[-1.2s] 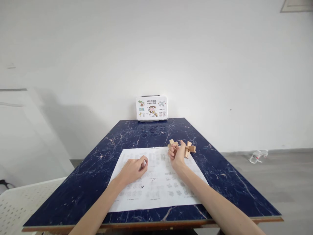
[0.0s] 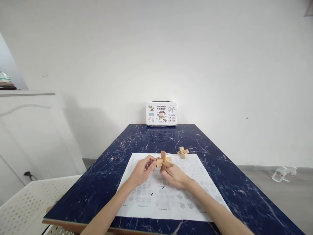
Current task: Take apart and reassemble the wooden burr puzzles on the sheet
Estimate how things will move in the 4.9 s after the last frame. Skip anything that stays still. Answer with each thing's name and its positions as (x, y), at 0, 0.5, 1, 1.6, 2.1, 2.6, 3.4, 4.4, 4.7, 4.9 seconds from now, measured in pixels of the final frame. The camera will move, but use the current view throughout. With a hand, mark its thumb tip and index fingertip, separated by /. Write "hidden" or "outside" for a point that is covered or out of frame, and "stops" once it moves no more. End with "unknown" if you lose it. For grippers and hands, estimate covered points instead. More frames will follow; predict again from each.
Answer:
large brown wooden burr puzzle: (164, 161) (161, 159) (160, 160) (161, 156) (161, 156) (160, 156) (160, 162) (159, 165) stops
left hand: (156, 161)/(156, 166) (156, 162)/(151, 172) (157, 162)/(153, 171) (156, 160)/(154, 169) (157, 159)/(154, 169) (155, 158)/(152, 169) (165, 175)/(160, 150) (164, 175)/(159, 155) stops
right hand: (162, 170)/(163, 174) (161, 168)/(164, 176) (158, 170)/(158, 171) (162, 167)/(162, 170) (162, 163)/(164, 168) (162, 162)/(162, 161) (164, 157)/(169, 169) (163, 162)/(166, 164) stops

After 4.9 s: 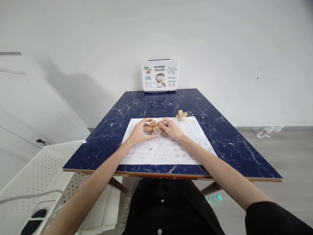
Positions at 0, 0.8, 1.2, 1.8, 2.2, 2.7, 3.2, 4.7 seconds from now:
left hand: (158, 136)/(153, 120) (158, 136)/(153, 120) (155, 132)/(149, 118) (157, 135)/(151, 116) (158, 137)/(152, 115) (159, 140)/(155, 118) (147, 119)/(146, 124) (153, 121)/(152, 126)
right hand: (156, 123)/(159, 125) (164, 115)/(164, 118) (165, 121)/(165, 124) (161, 121)/(160, 124) (157, 125)/(156, 125) (159, 122)/(159, 124) (160, 121)/(162, 123) (158, 124)/(158, 126)

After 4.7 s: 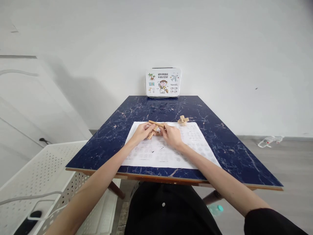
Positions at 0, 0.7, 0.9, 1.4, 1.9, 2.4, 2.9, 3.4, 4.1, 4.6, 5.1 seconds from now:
large brown wooden burr puzzle: (155, 128) (159, 129) (160, 130) (160, 133) (161, 135) (150, 129) (143, 125) stops
left hand: (157, 124)/(155, 130) (159, 128)/(157, 131) (161, 133)/(160, 135) (161, 136)/(161, 137) (164, 141)/(167, 132) (148, 127)/(146, 123) (146, 126)/(141, 122) stops
right hand: (161, 128)/(161, 130) (167, 122)/(167, 128) (166, 123)/(166, 129) (165, 127)/(162, 128) (166, 126)/(164, 128) (166, 128)/(165, 129) (167, 126)/(165, 127) (179, 120)/(176, 114) (179, 121)/(178, 116) stops

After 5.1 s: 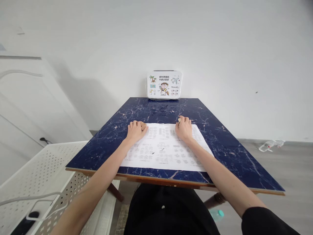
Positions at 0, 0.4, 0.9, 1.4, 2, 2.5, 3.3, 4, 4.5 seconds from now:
large brown wooden burr puzzle: (143, 127) (136, 127) stops
small pale wooden burr puzzle: (179, 119) (170, 122) (161, 131) (157, 126) (156, 128) stops
left hand: (147, 128)/(141, 124) (151, 126)/(149, 121) (158, 130)/(159, 130) (154, 124)/(155, 126) (159, 136)/(158, 123) (158, 135)/(158, 127) (158, 136)/(158, 124) (158, 137)/(158, 126) (158, 137)/(158, 127)
right hand: (178, 123)/(179, 117) (168, 123)/(168, 116) (158, 134)/(157, 124) (160, 129)/(160, 127) (161, 129)/(160, 129) stops

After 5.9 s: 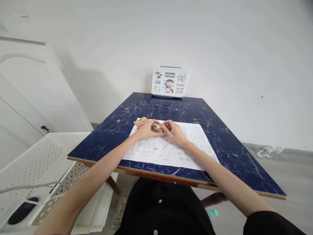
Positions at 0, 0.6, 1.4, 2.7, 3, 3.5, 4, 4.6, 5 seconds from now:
small pale wooden burr puzzle: (158, 127) (160, 122) (160, 122) (161, 123) (161, 123) (160, 123) (163, 124) (171, 119) (165, 124)
left hand: (164, 135)/(161, 126) (163, 130)/(159, 119) (162, 127)/(164, 121) (163, 131)/(163, 120) (163, 130)/(163, 120) (163, 132)/(162, 123) (164, 131)/(161, 128) (163, 133)/(157, 125) (160, 127)/(160, 120)
right hand: (163, 127)/(164, 126) (163, 126)/(162, 130) (161, 128)/(161, 131) (162, 129)/(163, 129) (162, 129)/(163, 128) (162, 131)/(164, 119) (162, 133)/(163, 120) (165, 124)/(173, 115) (161, 129)/(166, 120)

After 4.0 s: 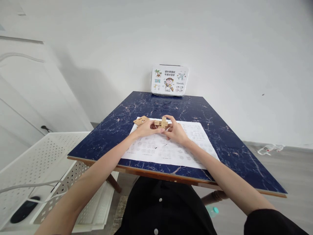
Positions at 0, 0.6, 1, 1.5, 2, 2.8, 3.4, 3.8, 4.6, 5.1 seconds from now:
small pale wooden burr puzzle: (162, 123) (171, 118) (165, 123) (165, 122) (165, 121) (163, 125) (153, 123) (154, 124) (155, 125) hidden
left hand: (163, 130)/(161, 127) (163, 132)/(157, 124) (159, 126)/(159, 119) (159, 128)/(160, 127) (160, 126)/(159, 126) (154, 125)/(148, 129) (157, 124)/(153, 122) (156, 129)/(151, 119) (158, 129)/(159, 122) (160, 129)/(162, 124)
right hand: (162, 132)/(163, 118) (165, 123)/(173, 114) (160, 128)/(166, 119) (160, 128)/(164, 118) (161, 127)/(165, 117) (161, 131)/(166, 129) (164, 132)/(157, 126) (167, 129)/(163, 125) (169, 127)/(165, 125) (171, 126)/(168, 125)

